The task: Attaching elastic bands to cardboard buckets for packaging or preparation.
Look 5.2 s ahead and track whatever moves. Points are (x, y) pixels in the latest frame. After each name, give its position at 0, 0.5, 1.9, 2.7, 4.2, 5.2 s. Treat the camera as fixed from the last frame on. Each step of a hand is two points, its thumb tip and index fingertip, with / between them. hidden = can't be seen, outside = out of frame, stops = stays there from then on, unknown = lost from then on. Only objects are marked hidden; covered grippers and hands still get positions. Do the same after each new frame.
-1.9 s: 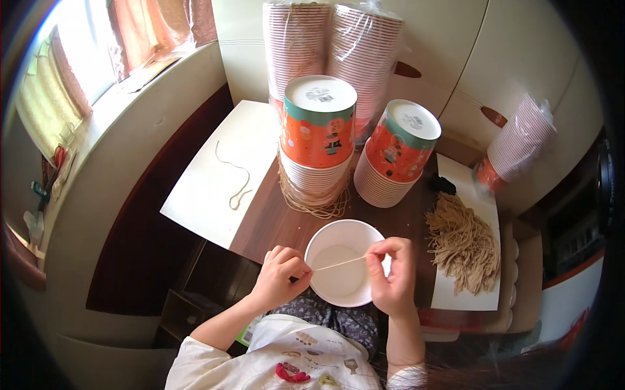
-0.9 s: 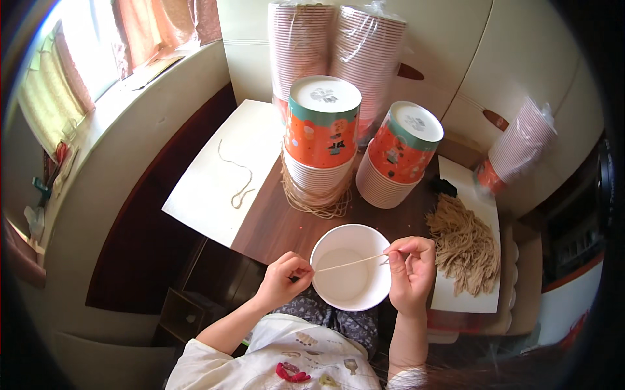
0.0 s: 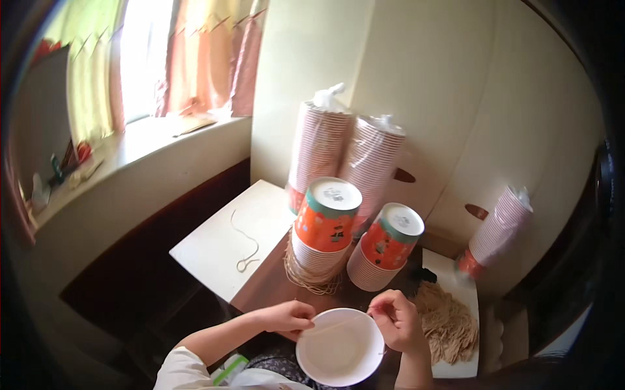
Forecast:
orange and teal paper bucket: (340, 347) (329, 184) (333, 196) (333, 203) (330, 208) (330, 208)
tan cord: (338, 324) (308, 256) (302, 240) hidden hidden hidden
left hand: (315, 323)/(312, 325) (273, 188)/(260, 196) (288, 212)/(292, 204) (344, 211)/(350, 197) (369, 226)/(379, 217) (398, 223)/(402, 222)
right hand: (375, 312)/(373, 304) (349, 285)/(346, 278) (316, 260)/(313, 251) (324, 271)/(322, 255) (496, 357)/(474, 362) unknown

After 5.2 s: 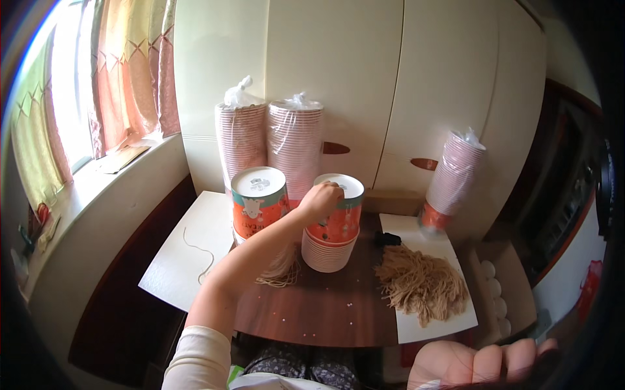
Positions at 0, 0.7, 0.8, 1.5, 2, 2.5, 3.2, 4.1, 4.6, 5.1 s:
orange and teal paper bucket: (335, 210) (334, 229) (328, 293) (317, 373) (316, 383) (314, 368) (306, 375) stops
tan cord: hidden hidden hidden hidden hidden (361, 335) (353, 341) stops
left hand: (335, 199)/(340, 197) (267, 219)/(274, 221) (264, 268)/(273, 271) (282, 361)/(290, 362) (271, 365)/(271, 360) (287, 379)/(285, 354) (275, 379)/(274, 364) (267, 375)/(272, 365) stops

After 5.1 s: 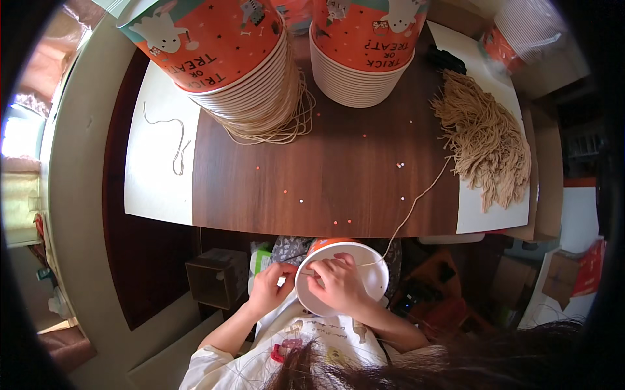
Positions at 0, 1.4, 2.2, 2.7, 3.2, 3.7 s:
tan cord: (399, 228) (400, 228) (398, 236) (316, 242) (326, 238) (323, 230)
left hand: (291, 276)/(293, 270) (295, 282)/(295, 271) (283, 269)/(284, 268) (287, 233)/(288, 229) (317, 239)/(325, 242) (315, 250)/(323, 249)
right hand: (309, 276)/(313, 270) (307, 273)/(311, 274) (317, 281)/(318, 270) (320, 262)/(323, 240) (320, 217)/(317, 219) (302, 202)/(298, 185)

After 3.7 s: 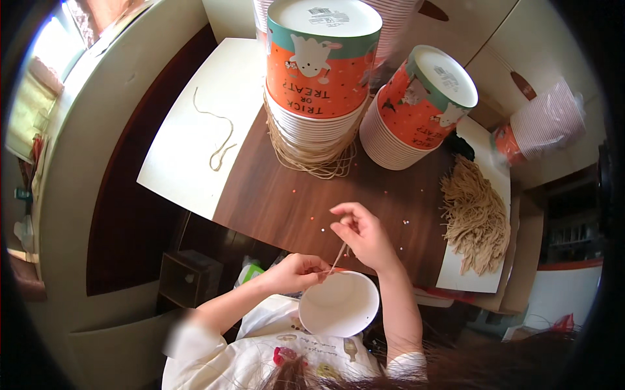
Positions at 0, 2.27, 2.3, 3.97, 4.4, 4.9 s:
tan cord: (339, 256) (312, 244) stops
left hand: (324, 273)/(329, 274) (308, 289)/(308, 283) (308, 289)/(308, 283) (311, 286)/(310, 278) (310, 284)/(310, 282) (310, 287)/(311, 285)
right hand: (333, 229)/(333, 215) (316, 280)/(327, 273) (316, 280)/(327, 273) (315, 282)/(326, 274) stops

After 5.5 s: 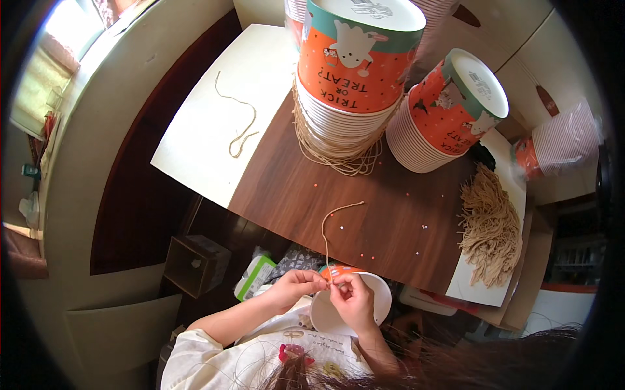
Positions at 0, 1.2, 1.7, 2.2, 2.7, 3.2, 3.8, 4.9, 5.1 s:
tan cord: (326, 241) (326, 240) (326, 240) (329, 242) (338, 248) stops

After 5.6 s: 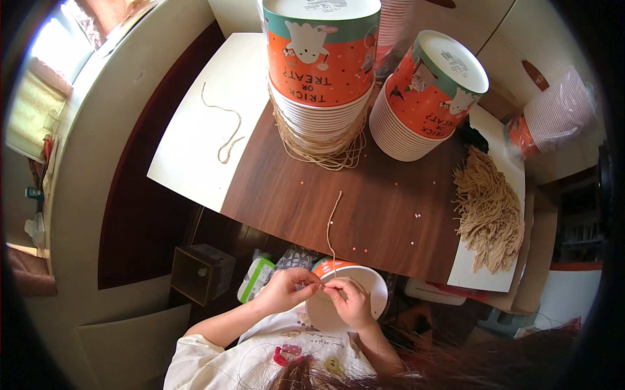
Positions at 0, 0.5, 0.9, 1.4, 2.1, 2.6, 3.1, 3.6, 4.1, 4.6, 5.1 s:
tan cord: (329, 244) (330, 244) (330, 245) (330, 245) (331, 245) (333, 248) (335, 250) stops
right hand: (324, 289)/(329, 284) (321, 296)/(330, 285) (322, 295)/(331, 287) (329, 290)/(333, 288) (333, 291)/(337, 288) (334, 290)/(338, 288) (335, 293)/(340, 291) stops

